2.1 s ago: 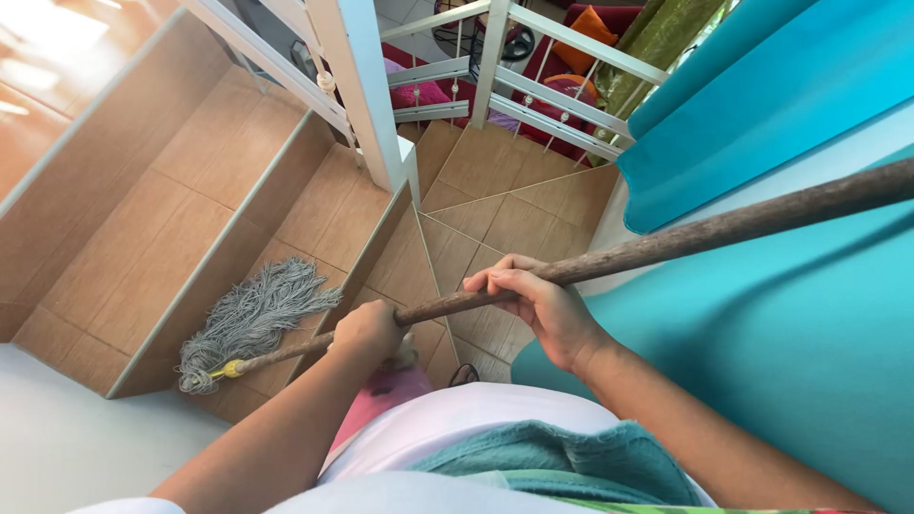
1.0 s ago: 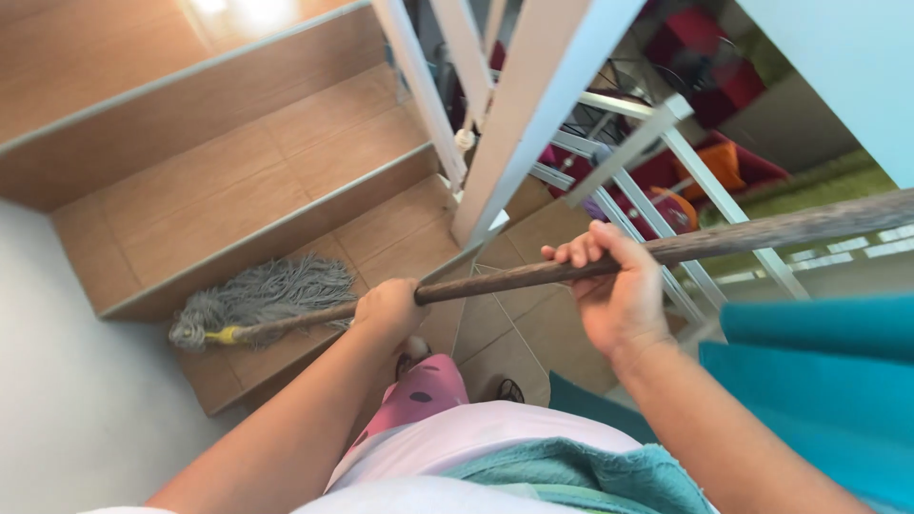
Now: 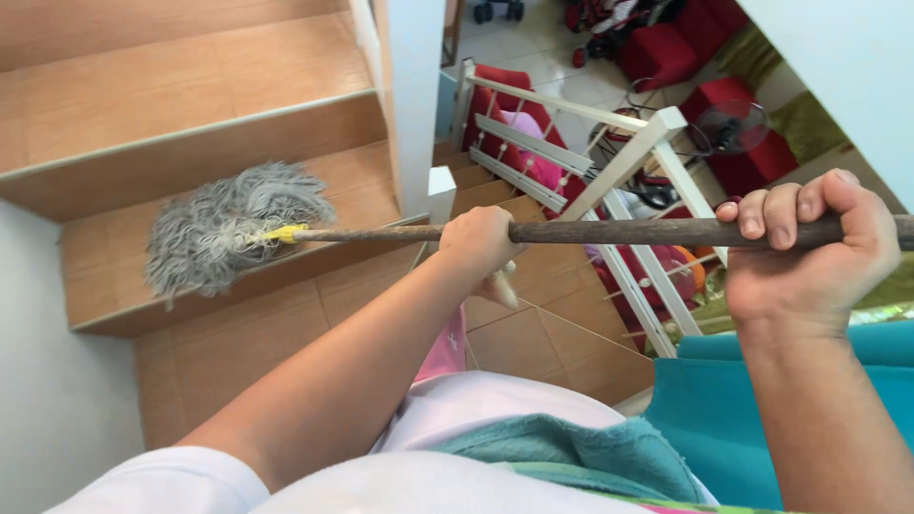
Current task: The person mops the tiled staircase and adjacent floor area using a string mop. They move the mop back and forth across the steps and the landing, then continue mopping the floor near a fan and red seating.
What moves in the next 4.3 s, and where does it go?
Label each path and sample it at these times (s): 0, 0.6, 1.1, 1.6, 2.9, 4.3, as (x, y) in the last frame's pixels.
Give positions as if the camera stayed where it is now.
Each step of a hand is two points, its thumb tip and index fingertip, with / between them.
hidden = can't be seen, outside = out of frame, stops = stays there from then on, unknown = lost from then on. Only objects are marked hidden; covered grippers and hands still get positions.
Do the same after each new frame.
string mop with wooden handle: (426, 233) (333, 293) (372, 314) (473, 286) (416, 348) (265, 443)
small beige rag: (497, 286) (236, 366) (369, 380) (558, 335) (454, 376) outside
left hand: (523, 247)/(506, 252) (326, 307)/(336, 307) (368, 333)/(374, 334) (565, 307)/(561, 312) (420, 357)/(419, 361) (298, 450)/(304, 450)
right hand: (839, 185)/(824, 217) (476, 188)/(484, 220) (482, 201)/(494, 240) (906, 253)/(880, 292) (568, 251)/(582, 281) (300, 310)/(324, 327)

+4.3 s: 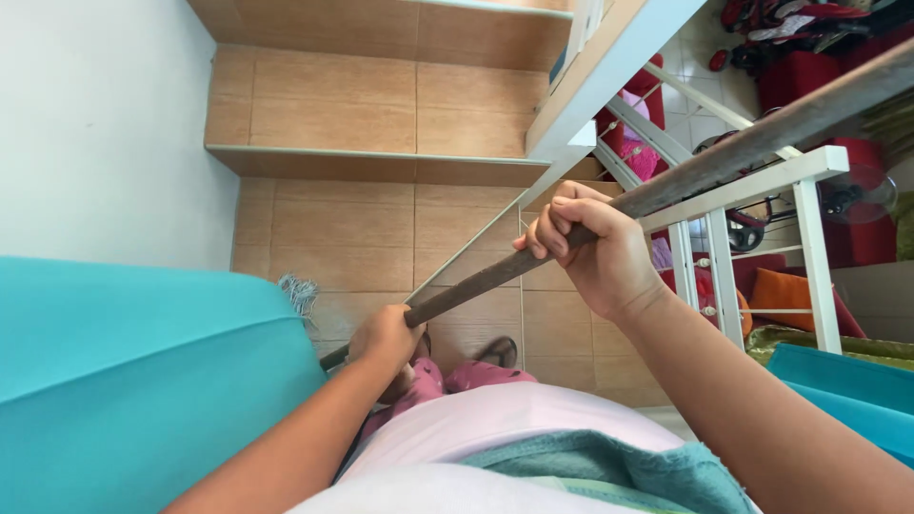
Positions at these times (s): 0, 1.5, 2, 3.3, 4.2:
string mop with wooden handle: (426, 310) (585, 276) (653, 238) (546, 277) (607, 286)
small beige rag: (397, 383) (524, 305) (593, 278) (523, 318) (580, 326)
left hand: (415, 328)/(417, 330) (516, 284)/(523, 286) (591, 251)/(593, 265) (506, 304)/(509, 306) (562, 302)/(562, 300)
right hand: (559, 204)/(573, 228) (774, 225)/(773, 247) (909, 157)/(905, 183) (640, 192)/(645, 205) (681, 265)/(680, 266)

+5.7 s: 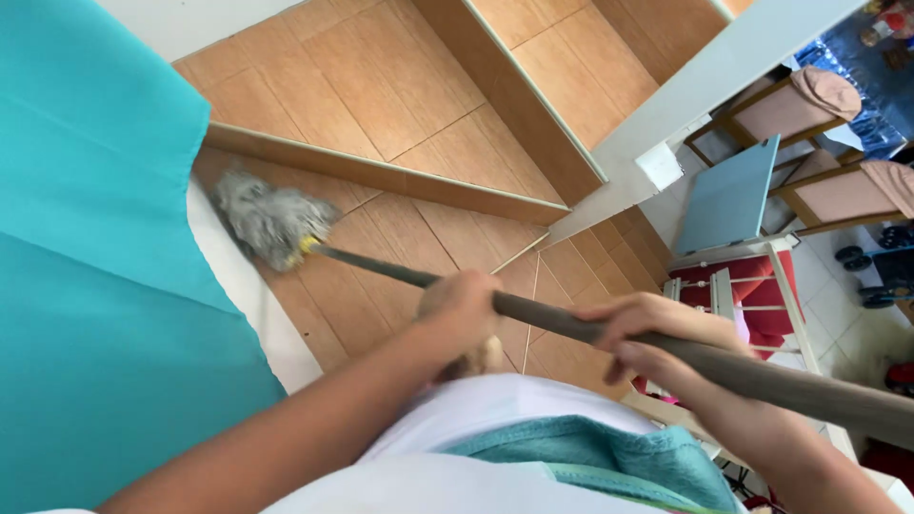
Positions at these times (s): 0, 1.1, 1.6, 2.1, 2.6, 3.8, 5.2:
string mop with wooden handle: (507, 306) (598, 326) (641, 352) (560, 318) (858, 419) (701, 370) (763, 332)
small beige rag: (478, 357) (485, 310) (559, 374) (445, 297) (740, 426) hidden (679, 345)
left hand: (490, 312)/(498, 314) (557, 319)/(562, 327) (608, 351)/(600, 360) (503, 308)/(498, 307) (797, 406)/(754, 394) (649, 381)/(643, 373) (695, 322)/(688, 328)
right hand: (620, 349)/(599, 358) (742, 390)/(721, 377) (798, 426)/(772, 421) (695, 378)/(674, 372) outside outside outside

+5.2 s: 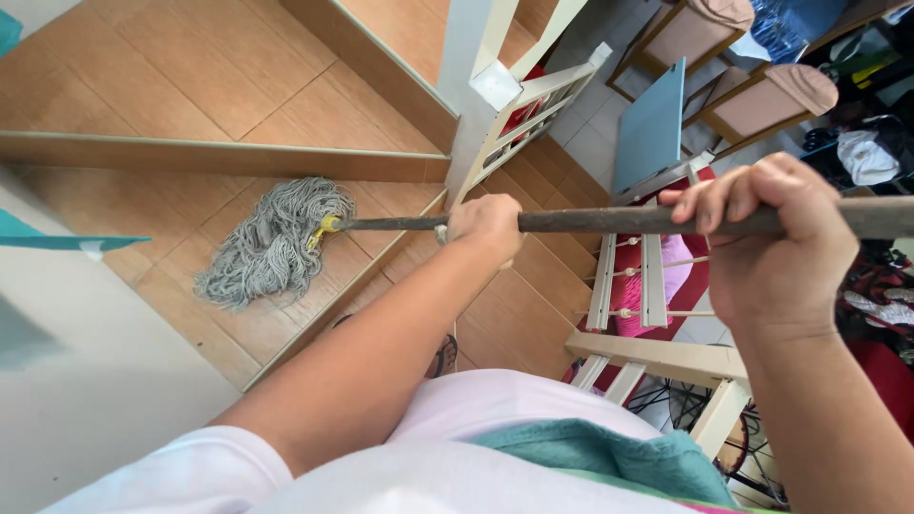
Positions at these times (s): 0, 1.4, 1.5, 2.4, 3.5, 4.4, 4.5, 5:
string mop with wooden handle: (536, 221) (531, 191) (523, 173) (352, 156) (360, 145) (507, 229) (499, 245) (509, 241)
small beige rag: (503, 261) (472, 285) (464, 261) (265, 202) (364, 206) (451, 244) (460, 247) (503, 266)
left hand: (513, 234)/(509, 242) (536, 220)/(508, 232) (523, 200)/(502, 211) (319, 192)/(327, 199) (350, 170)/(360, 169) (488, 252)/(499, 255) (483, 260)/(489, 264) (492, 236)/(500, 251)
right hand: (761, 177)/(759, 213) outside (851, 43)/(852, 86) (422, 95)/(426, 124) (459, 87)/(461, 101) (573, 133)/(577, 144) (540, 167)/(545, 177) (591, 103)/(611, 125)

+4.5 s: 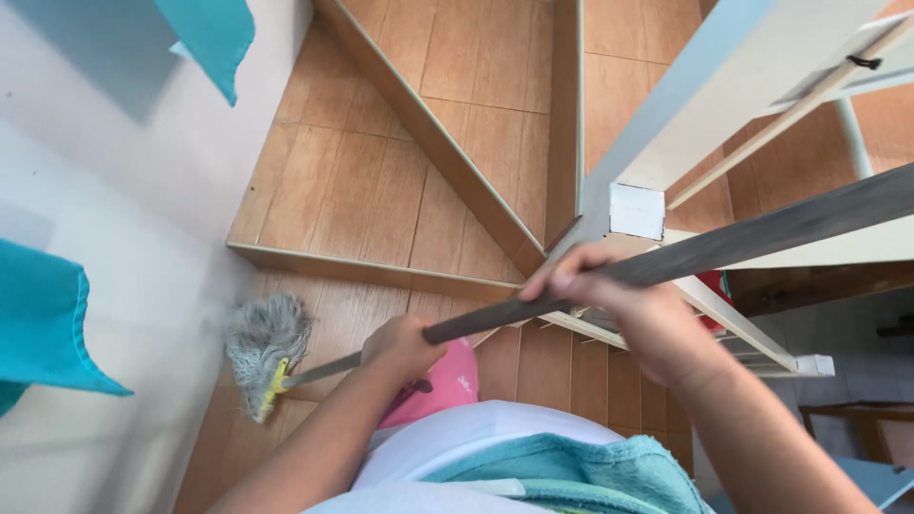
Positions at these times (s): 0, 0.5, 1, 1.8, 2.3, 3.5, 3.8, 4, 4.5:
string mop with wooden handle: (450, 328) (455, 328) (469, 305) (284, 427) (366, 338) (359, 458) (496, 440) (517, 458) (372, 498)
small beige rag: (428, 296) (445, 366) (454, 355) (328, 447) (366, 391) (413, 406) (425, 410) (495, 452) (541, 472)
left hand: (441, 340)/(441, 352) (470, 325)/(459, 349) (479, 301)/(471, 315) (314, 416)/(322, 428) (385, 324)/(386, 329) (385, 431)/(381, 438) (507, 412)/(495, 416) (522, 427)/(520, 431) (387, 459)/(385, 487)
right hand: (564, 278)/(557, 296) (697, 240)/(698, 298) (720, 237)/(734, 292) (361, 293)/(379, 333) (529, 263)/(542, 315) (549, 386)/(564, 445) outside outside (606, 503)/outside

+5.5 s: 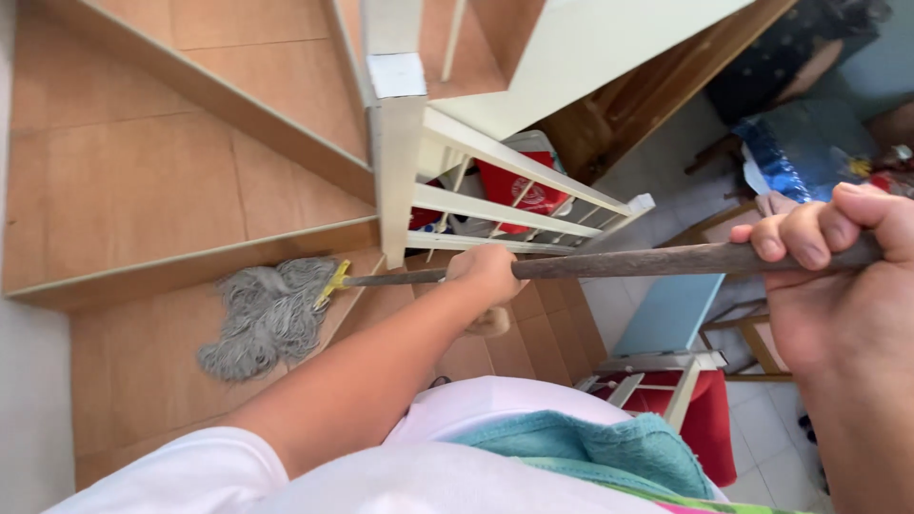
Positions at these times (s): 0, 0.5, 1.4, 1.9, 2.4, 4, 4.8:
string mop with wooden handle: (528, 268) (472, 281) (532, 246) (387, 342) (405, 238) outside (171, 292)
small beige rag: (488, 321) (426, 340) (490, 303) hidden hidden (18, 238) (281, 306)
left hand: (520, 279)/(511, 287) (443, 300)/(457, 303) (520, 255)/(508, 268) (358, 378)/(358, 393) (389, 269)/(389, 279) outside (150, 280)/(108, 296)
right hand: (858, 194)/(858, 237) (695, 158)/(707, 199) (807, 100)/(819, 143) (478, 221)/(499, 245) (575, 101)/(589, 138) unknown

